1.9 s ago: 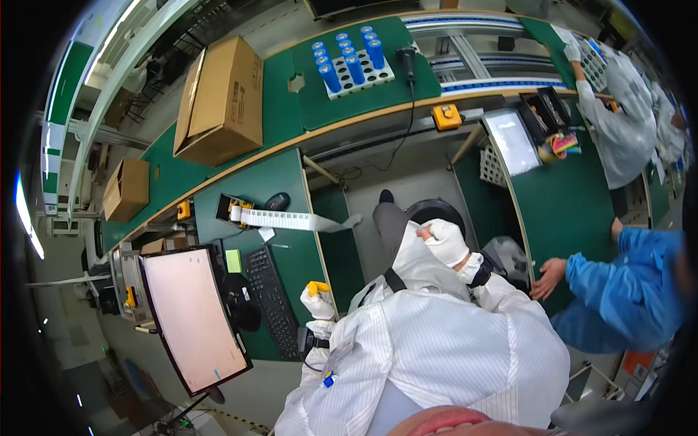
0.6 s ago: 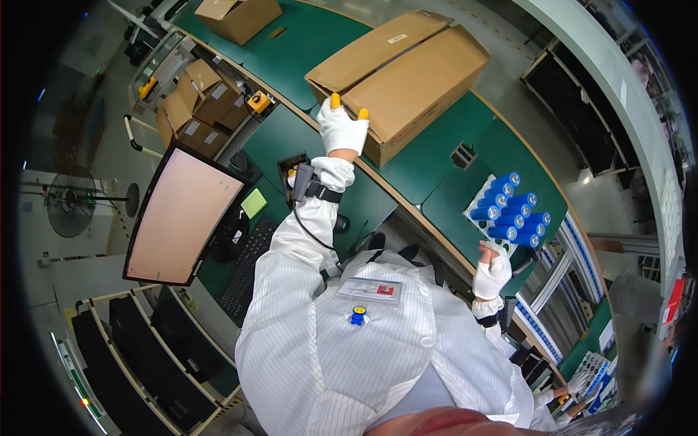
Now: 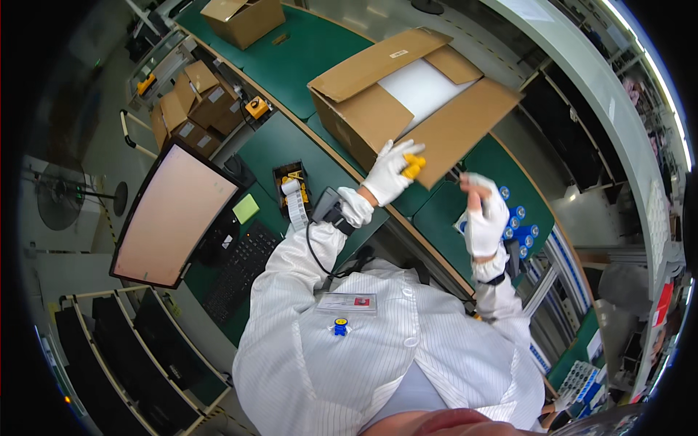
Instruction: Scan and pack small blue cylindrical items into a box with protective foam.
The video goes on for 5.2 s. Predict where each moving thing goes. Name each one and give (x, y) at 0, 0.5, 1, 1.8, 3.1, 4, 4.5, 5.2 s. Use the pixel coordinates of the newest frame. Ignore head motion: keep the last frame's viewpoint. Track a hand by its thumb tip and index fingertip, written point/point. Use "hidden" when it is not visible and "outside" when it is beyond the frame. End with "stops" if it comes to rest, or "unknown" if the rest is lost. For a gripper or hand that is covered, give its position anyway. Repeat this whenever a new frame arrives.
large cardboard box: (401, 100) (417, 97) (413, 92) (390, 91) stops
white foam sheet: (420, 89) (420, 89) (420, 89) (420, 89) (398, 89) (391, 96) (521, 0) outside
left hand: (417, 169)/(421, 156) (390, 138)/(390, 128) (353, 60)/(347, 40) (391, 116)/(395, 103) (349, 90)/(335, 74) (371, 182)/(377, 171) (374, 150)/(372, 132) (406, 166)/(383, 150)
right hand: (469, 189)/(466, 188) (424, 120)/(450, 123) (439, 108)/(440, 103) (465, 68)/(471, 73) (455, 155)/(476, 136) (427, 194)/(443, 165) (602, 50)/(598, 57) (575, 51)/(577, 43)

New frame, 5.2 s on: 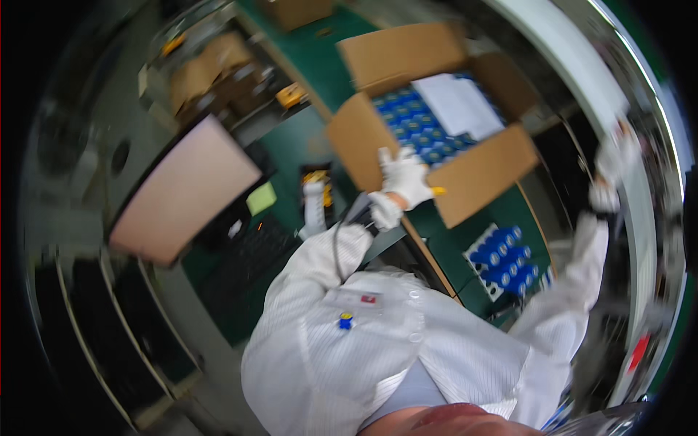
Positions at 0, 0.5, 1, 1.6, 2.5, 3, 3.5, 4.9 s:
printed papers in plastic sleeve: (458, 106) (458, 106) (458, 106) (458, 106) (458, 106) (458, 106) (458, 106) (480, 112)
left hand: (447, 195)/(427, 173) (446, 172)/(446, 169) (447, 183)/(435, 167) (360, 248)/(357, 244) (439, 263)/(444, 257) (441, 269)/(452, 256) (476, 228)/(483, 217) (475, 124)/(461, 107)
right hand: (621, 139)/(625, 132) (493, 201)/(492, 192) (498, 236)/(497, 230) (407, 244)/(405, 244) (479, 313)/(479, 310) (475, 347)/(477, 344) (493, 306)/(501, 310) (512, 338)/(520, 339)

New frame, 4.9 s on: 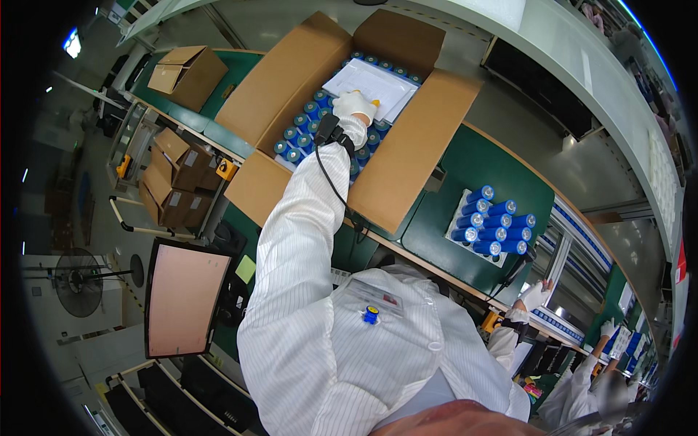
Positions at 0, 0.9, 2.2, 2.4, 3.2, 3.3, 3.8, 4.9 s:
printed papers in plastic sleeve: (373, 88) (366, 84) (561, 310) (560, 319) (513, 357) (511, 359) (502, 359) hidden
left hand: (375, 104)/(354, 97) (341, 86)/(325, 82) (540, 282)/(543, 276) (546, 301)/(549, 292) (554, 283)/(553, 277) (554, 265)/(553, 260) (519, 225)/(515, 212) (289, 288)/(288, 278)
right hand: (540, 282)/(551, 278) (546, 283)/(555, 278) (543, 334)/(542, 323) (538, 333)/(536, 326) (499, 379)/(504, 376) (499, 381)/(502, 378) (498, 379)/(499, 382) (462, 271)/(462, 268)

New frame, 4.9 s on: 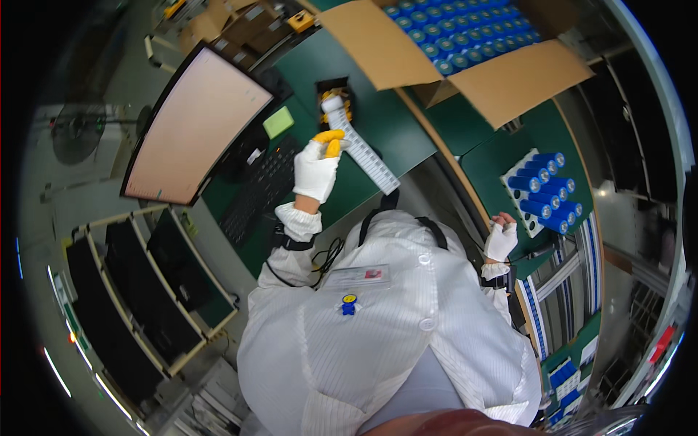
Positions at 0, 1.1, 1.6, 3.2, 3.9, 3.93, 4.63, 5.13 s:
blue cylindrical cell: hidden hidden (479, 37) (543, 242) (549, 234) stops
left hand: (337, 142)/(340, 132) (464, 46)/(465, 36) (482, 46)/(478, 32) (508, 238)/(519, 215) (448, 46)/(449, 35) (445, 43)/(446, 33) (429, 48)/(428, 29) (433, 50)/(434, 37)
right hand: (501, 218)/(501, 215) (533, 254)/(539, 257) (536, 252)/(543, 255) (525, 234)/(537, 229) (531, 228)/(543, 229) (531, 227)/(543, 228) stops

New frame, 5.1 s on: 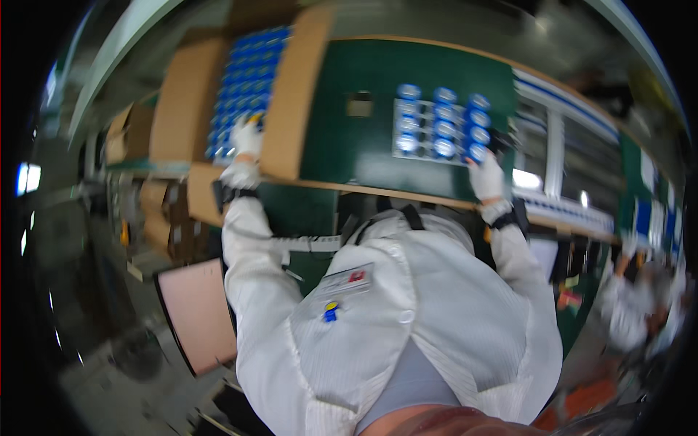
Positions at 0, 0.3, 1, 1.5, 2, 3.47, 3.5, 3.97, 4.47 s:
black handheld barcode scanner: (499, 143) (499, 143) (527, 164) (484, 155) (434, 188) (483, 184) (483, 184) (479, 177) (464, 164)
blue cylindrical cell: hidden (260, 116) (256, 117) (290, 100) (364, 114) (428, 100) stops
left hand: (268, 126)/(259, 115) (270, 121)/(258, 112) (258, 112)/(246, 107) (255, 84)/(281, 77) (349, 85)/(367, 90) (429, 107)/(427, 87) (429, 108)/(426, 88) (430, 107)/(422, 89) (286, 92)/(278, 85)
right hand: (469, 159)/(478, 150) (496, 162)/(512, 152) (512, 169)/(516, 169) (469, 171)/(473, 165) (437, 197)/(445, 181) (468, 196)/(479, 184) (469, 196)/(479, 185) (467, 192)/(476, 183) (455, 180)/(461, 171)

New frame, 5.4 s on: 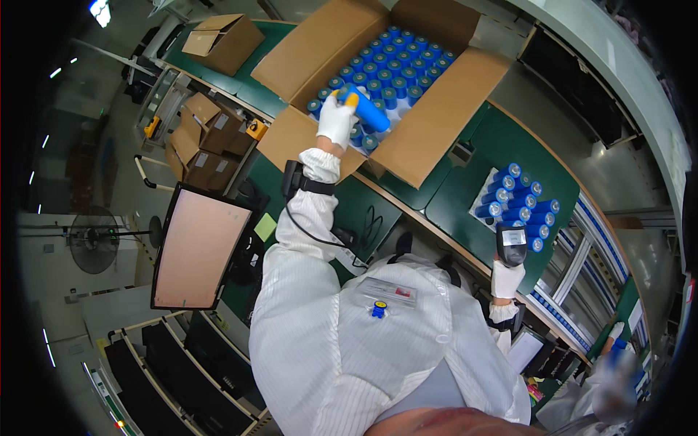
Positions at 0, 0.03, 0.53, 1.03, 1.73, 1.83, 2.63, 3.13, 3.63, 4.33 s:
black handheld barcode scanner: (511, 244) (511, 244) (522, 260) (523, 281) (520, 273) (520, 273) (522, 271) (523, 261) (525, 244) (521, 245)
blue cylindrical cell: (364, 109) (362, 106) (450, 150) (502, 195) (516, 197) (516, 192) (510, 188) (512, 188) stops
left hand: (358, 99)/(352, 94) (346, 91)/(350, 88) (445, 115)/(460, 130) (511, 174)/(514, 180) (521, 203)/(522, 182) (516, 203)/(518, 184) (507, 194)/(506, 179) (508, 192)/(506, 178) (370, 125)/(372, 113) (348, 131)/(343, 116)
right hand: (496, 252)/(503, 248) (496, 252)/(503, 248) (506, 269)/(516, 262) (506, 290)/(519, 280) (506, 283)/(516, 277) (506, 282)/(517, 277) (509, 280)/(517, 277) (510, 270)/(516, 267) (512, 253)/(518, 247) (508, 255)/(515, 251)

